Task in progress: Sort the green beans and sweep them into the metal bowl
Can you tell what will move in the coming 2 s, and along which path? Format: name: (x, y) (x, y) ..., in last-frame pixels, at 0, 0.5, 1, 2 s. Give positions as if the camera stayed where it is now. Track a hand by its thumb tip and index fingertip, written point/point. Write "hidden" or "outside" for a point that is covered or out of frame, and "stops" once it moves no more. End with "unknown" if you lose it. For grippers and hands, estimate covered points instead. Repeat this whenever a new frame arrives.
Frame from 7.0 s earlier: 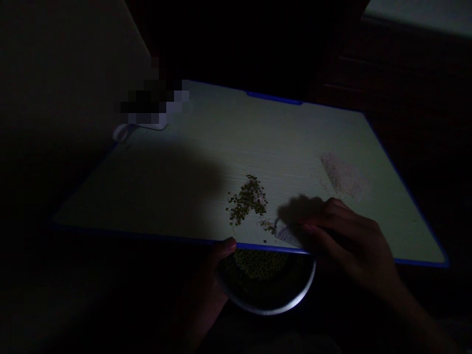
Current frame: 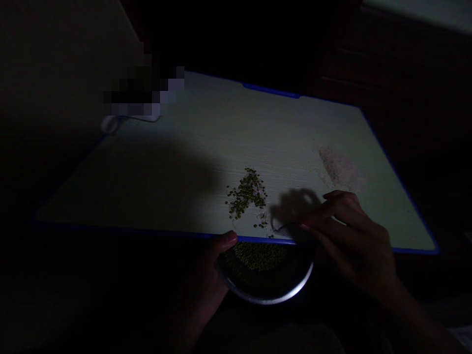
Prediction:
small clear plastic spoon: (283, 226) (281, 212) (282, 214) (282, 227)
right hand: (311, 228)/(304, 225) (309, 211)/(296, 210) (309, 212)/(296, 212) (310, 229)/(301, 229)

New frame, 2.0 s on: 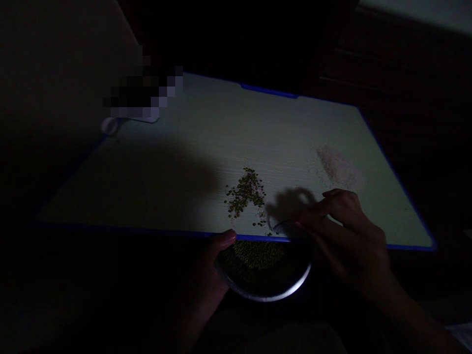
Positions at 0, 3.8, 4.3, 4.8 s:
small clear plastic spoon: (280, 225) (255, 216) (255, 214) (262, 228)
right hand: (308, 227)/(299, 227) (280, 211)/(266, 212) (278, 208)/(263, 209) (288, 225)/(276, 226)

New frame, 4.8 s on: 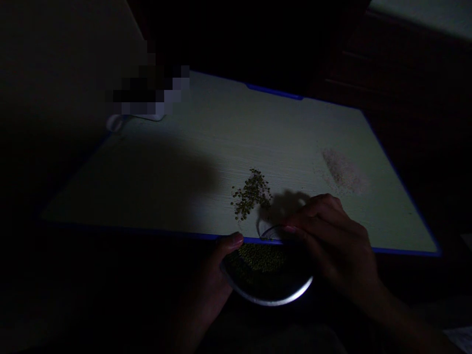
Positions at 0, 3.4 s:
left hand: (242, 238)/(247, 237) (244, 262)/(235, 244)
right hand: (295, 229)/(283, 229) (297, 241)/(287, 234)

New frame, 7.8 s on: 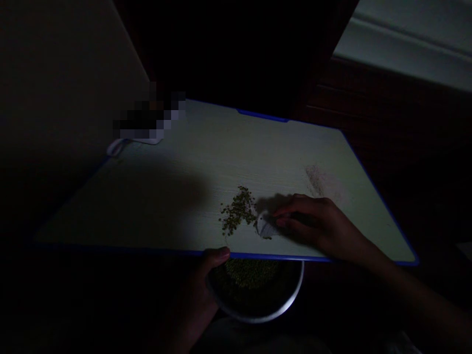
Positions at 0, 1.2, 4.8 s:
small clear plastic spoon: (265, 224) (271, 227) (271, 209)
right hand: (283, 220)/(275, 217) (292, 230)/(283, 225) (294, 209)/(288, 206)

